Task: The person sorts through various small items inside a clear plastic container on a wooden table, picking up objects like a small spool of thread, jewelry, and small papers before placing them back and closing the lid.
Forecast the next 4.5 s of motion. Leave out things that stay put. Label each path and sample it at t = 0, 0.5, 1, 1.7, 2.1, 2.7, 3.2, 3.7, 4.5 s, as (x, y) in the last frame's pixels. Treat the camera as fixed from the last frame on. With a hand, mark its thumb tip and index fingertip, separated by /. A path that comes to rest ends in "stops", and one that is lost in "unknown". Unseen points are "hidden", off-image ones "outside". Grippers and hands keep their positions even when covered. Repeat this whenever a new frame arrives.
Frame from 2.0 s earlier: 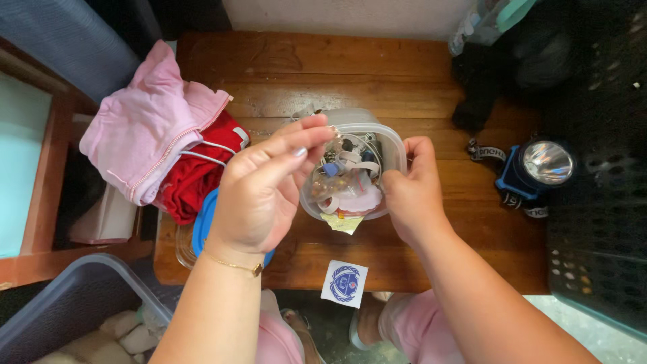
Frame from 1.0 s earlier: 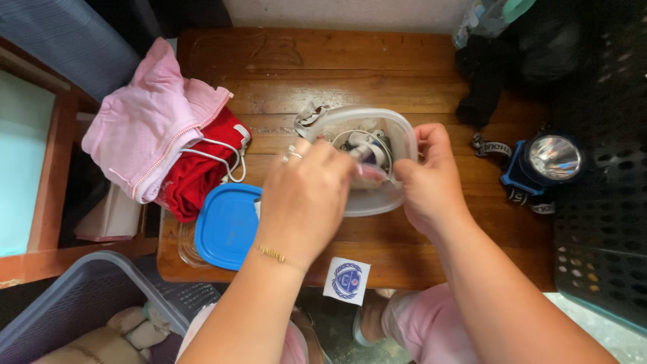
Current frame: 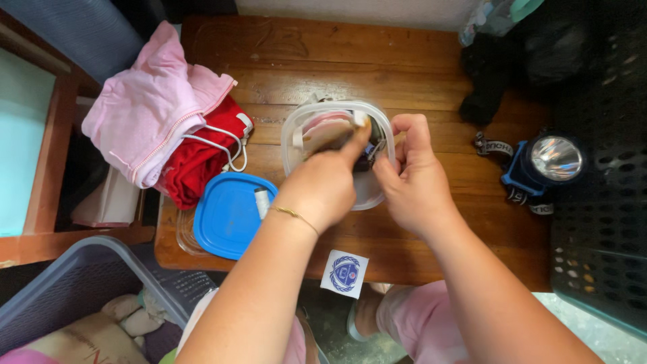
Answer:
clear plastic container: (339, 155) (354, 166) (360, 179) (357, 194) (367, 191) (358, 182) (366, 180) (359, 189) (368, 184)
left hand: (342, 177)/(364, 128) (336, 162)/(349, 123) (373, 187)/(384, 177) (378, 169)/(380, 178) (356, 157)/(352, 160) (360, 195)/(362, 185) (372, 199)/(372, 182) (385, 184)/(378, 148) (372, 174)/(368, 166)
right hand: (378, 158)/(390, 132) (384, 148)/(388, 114) (388, 150)/(389, 124) (387, 150)/(380, 134) (409, 132)/(392, 138) (387, 200)/(394, 188) (403, 162)/(412, 154) (405, 148)/(408, 158) (411, 140)/(417, 150)

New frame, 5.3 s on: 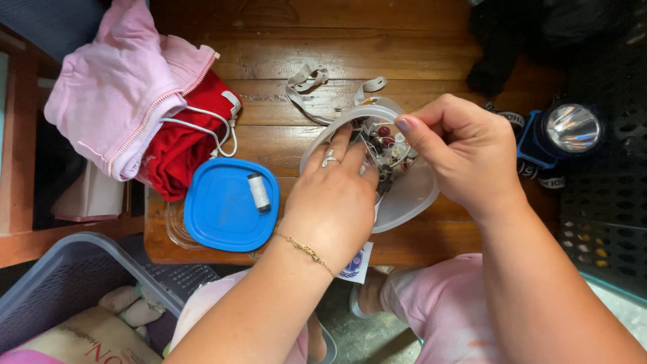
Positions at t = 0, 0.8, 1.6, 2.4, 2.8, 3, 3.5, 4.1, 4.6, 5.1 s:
clear plastic container: (372, 167) (375, 167) (370, 176) (372, 173) (372, 174) (374, 168) (391, 147) (425, 136) (435, 146) (464, 149)
white thread spool: (259, 192) (259, 192) (259, 192) (259, 192) (259, 192) (259, 192) (259, 182) (449, 166) (449, 166) hidden
white patch with blue emblem: (355, 263) (355, 263) (355, 263) (355, 263) (355, 263) (355, 263) (355, 263) (355, 263) (366, 206) (547, 204)
left hand: (369, 187)/(368, 174) (374, 185)/(367, 179) (392, 193)/(393, 185) (393, 205)/(392, 190) (393, 203)/(391, 191) (395, 176)/(399, 169) (264, 187)/(232, 162) (354, 217)/(321, 186) (369, 177)/(351, 161) (378, 112)/(350, 49)
right hand: (404, 124)/(410, 128) (401, 127)/(408, 129) (406, 131)/(413, 130) (406, 129)/(413, 131) (401, 133)/(409, 133) (410, 122)/(415, 124) (438, 87)/(436, 104) (460, 92)/(463, 98) (476, 93)/(473, 99) (487, 103)/(503, 126)

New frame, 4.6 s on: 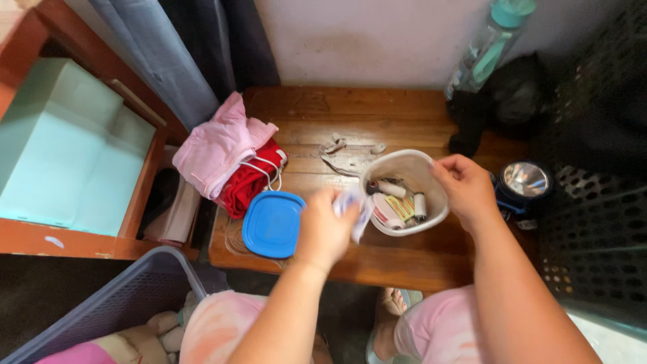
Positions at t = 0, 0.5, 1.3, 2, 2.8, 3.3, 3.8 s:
clear plastic container: (404, 192) (422, 196) (402, 184) (403, 180) (410, 181) (407, 178) (304, 118)
blue plastic lid: (273, 224) (273, 224) (273, 224) (292, 216) (413, 179) (408, 175) (300, 113)
white patch with blue emblem: (353, 210) (432, 195) (432, 195) (432, 195) hidden hidden hidden
grey elastic strap: (334, 151) (334, 151) (406, 170) (406, 189) hidden hidden hidden
left hand: (362, 209)/(352, 201) (373, 177)/(355, 141) (413, 187)/(415, 180) (263, 219)/(248, 208) (386, 180)/(369, 147) (378, 175)/(355, 157) (288, 133)/(291, 138)
right hand: (433, 164)/(433, 169) (443, 172)/(458, 187) (431, 160)/(437, 184) (437, 159)/(438, 174) (427, 163)/(435, 175) (422, 163)/(426, 171) (382, 176)/(386, 171)

